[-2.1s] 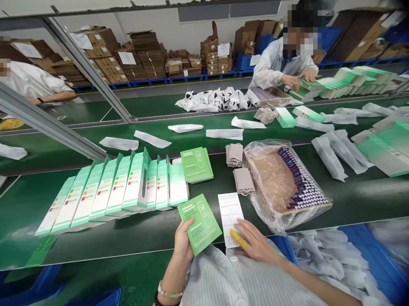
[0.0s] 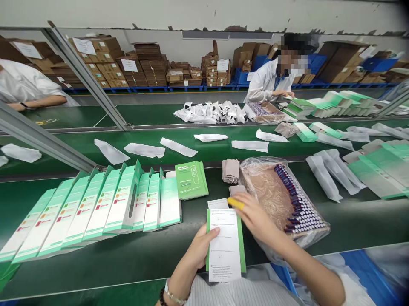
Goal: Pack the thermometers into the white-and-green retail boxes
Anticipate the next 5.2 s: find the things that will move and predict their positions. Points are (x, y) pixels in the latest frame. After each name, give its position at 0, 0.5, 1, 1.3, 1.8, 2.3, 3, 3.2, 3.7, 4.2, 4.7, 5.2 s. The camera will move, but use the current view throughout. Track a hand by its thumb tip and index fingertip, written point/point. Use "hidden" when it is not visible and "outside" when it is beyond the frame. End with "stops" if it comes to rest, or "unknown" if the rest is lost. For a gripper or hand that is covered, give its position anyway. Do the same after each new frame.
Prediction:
green instruction booklet: (240, 241) (229, 231) (233, 235) (236, 237) (221, 209) (214, 216) (251, 255) (253, 262) (251, 261) (204, 215) (210, 206) (212, 210)
white paper leaflet: (224, 245) (216, 237) (219, 241) (221, 244) (206, 197) (197, 203) (242, 251) (243, 258) (240, 257) (205, 221) (206, 211) hidden
grey cloth pouch: (237, 191) (239, 200) (222, 223) (221, 225) (211, 214) (203, 221) (238, 258) (237, 264) (235, 263) hidden hidden hidden
thermometer in white sleeve: (211, 137) (211, 137) (211, 137) (211, 137) (211, 137) (240, 120) (243, 223) (241, 229) (230, 228) (220, 233) (215, 222) (208, 200)
left hand: (221, 226)/(221, 222) (212, 221)/(211, 217) unknown
right hand: (235, 209)/(228, 199) (242, 198)/(241, 192) (225, 219)/(220, 205) (222, 213)/(214, 198) (223, 153)/(222, 152) (240, 113)/(240, 114) (230, 182)/(239, 184) (231, 192)/(238, 190) (230, 210)/(229, 193) (218, 222)/(217, 200) (220, 215)/(219, 199) (209, 216)/(211, 202)

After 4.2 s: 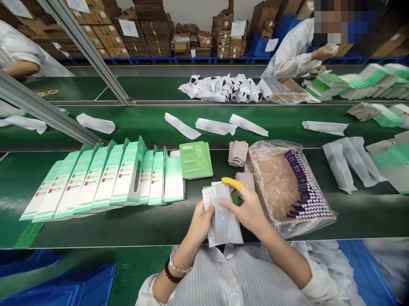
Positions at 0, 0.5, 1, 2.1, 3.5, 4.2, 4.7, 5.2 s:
green instruction booklet: (207, 196) (214, 187) (216, 191) (246, 181) (227, 175) (203, 226) (201, 214) (199, 214)
white paper leaflet: (208, 201) (210, 192) hidden (222, 209) hidden hidden hidden hidden
thermometer in white sleeve: (226, 216) (221, 206) (217, 184) (251, 187) (239, 163) (213, 217) (210, 209) (210, 210)
white-and-green retail box: (129, 173) (129, 173) (129, 173) (161, 172) (211, 201) (202, 215) (210, 212) (209, 212)
left hand: (216, 200)/(219, 197) (214, 193)/(218, 190) (224, 207)/(207, 179) (156, 194)/(149, 169) (211, 214)/(204, 201) (217, 216)/(214, 201) (221, 223)/(213, 201) (219, 222)/(213, 200)
right hand: (222, 203)/(222, 182) (224, 196)/(224, 181) (212, 197)/(215, 184) (252, 167)/(245, 162) (224, 182)/(228, 170) (211, 227)/(206, 204) (230, 231)/(218, 206) (289, 156)/(293, 156)

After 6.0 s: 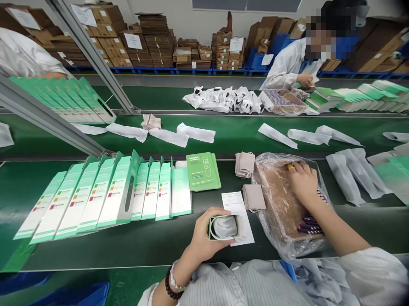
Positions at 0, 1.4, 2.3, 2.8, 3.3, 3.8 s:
white-and-green retail box: (224, 228) (227, 228) (222, 228) (225, 228) (232, 232) (231, 234)
blue battery pair: hidden (279, 184) (225, 231) (230, 228) (229, 240) hidden
left hand: (236, 242)/(227, 214) (225, 252)/(222, 222) (231, 237)/(223, 213) (231, 252)/(220, 209) (218, 236)/(226, 230) (227, 246)/(224, 249)
right hand: (291, 171)/(289, 169) (284, 187)/(276, 181) (243, 239)/(228, 240) (249, 230)/(248, 210) (234, 228)/(232, 222) (236, 245)/(231, 224)

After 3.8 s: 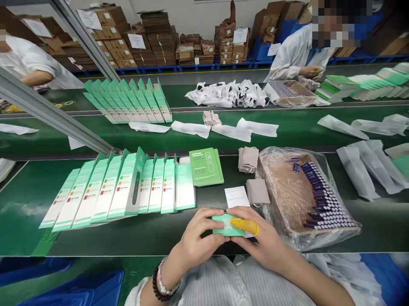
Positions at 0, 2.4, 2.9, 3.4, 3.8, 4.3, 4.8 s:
white-and-green retail box: (231, 226) (301, 113) (271, 108) (275, 99) (331, 99) stops
green instruction booklet: (204, 166) (204, 166) (204, 166) (204, 166) (204, 166) (190, 171) (206, 197)
white paper leaflet: (237, 200) (237, 200) (237, 200) (237, 200) (237, 209) (248, 206) (223, 196)
right hand: (237, 237)/(231, 216) (307, 118)/(304, 119) (278, 117)/(280, 118) (269, 116)/(269, 115) (235, 233)/(232, 212) (265, 219)/(263, 211) (229, 218)/(219, 209)

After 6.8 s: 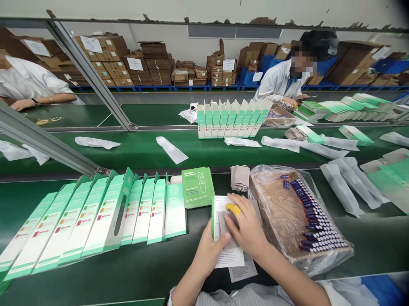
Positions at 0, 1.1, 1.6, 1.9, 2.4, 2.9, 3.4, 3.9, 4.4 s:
green instruction booklet: (213, 218) (233, 223) (268, 260) (261, 258) (208, 217) (213, 216) (230, 214) (234, 223) (236, 216)
white paper leaflet: (228, 242) (214, 208) (246, 251) (242, 241) (220, 213) (216, 205) (219, 225) (223, 251) (224, 245)
grey cloth pouch: (228, 229) (219, 229) (246, 267) (241, 261) (224, 227) hidden hidden hidden hidden
thermometer in white sleeve: (242, 142) (258, 131) (253, 227) (240, 219) (256, 251) (230, 235) (238, 219) (243, 224) (243, 220)
left hand: (230, 230)/(225, 211) (215, 227)/(211, 221) (251, 280)/(249, 252) (245, 270)/(245, 248) (226, 231)/(224, 220) (223, 229)/(224, 216) (229, 237)/(219, 210) (212, 247)/(218, 254) (188, 245)/(177, 225)
right hand: (228, 216)/(224, 206) (269, 106)/(267, 116) (237, 185)/(242, 185) (241, 207)/(236, 190) (253, 213)/(251, 194) (233, 213)/(234, 199) (223, 225)/(227, 211) (236, 210)/(232, 205) (236, 205)/(231, 201)

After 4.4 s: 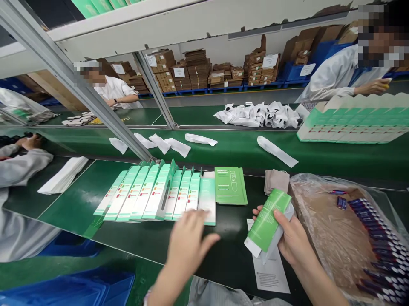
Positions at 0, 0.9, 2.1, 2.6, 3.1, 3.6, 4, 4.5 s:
green instruction booklet: (268, 221) (263, 227) (238, 243) (228, 235) (234, 247) (234, 249) (234, 246) (237, 241)
white paper leaflet: (252, 247) (246, 256) hidden hidden hidden hidden hidden hidden
thermometer in white sleeve: (281, 223) (276, 234) (257, 250) (236, 236) (242, 243) (248, 250) (248, 248) (250, 241)
white-and-green retail box: (160, 192) (160, 192) (233, 245) (227, 242) (237, 246) (247, 251) (248, 249) (249, 241)
blue battery pair: (341, 203) (341, 203) (341, 203) (341, 203) (341, 203) (341, 203) (337, 205) (325, 231)
left hand: (219, 233)/(210, 213) (185, 198)/(174, 177) (257, 271)/(244, 221) (253, 249)/(247, 232) unknown
right hand: (271, 208)/(265, 204) (267, 217)/(263, 211) (247, 260)/(254, 222) (260, 259)/(241, 251) (260, 274)/(247, 269) (299, 252)/(284, 240) (330, 204)/(335, 205) (314, 226)/(309, 216)

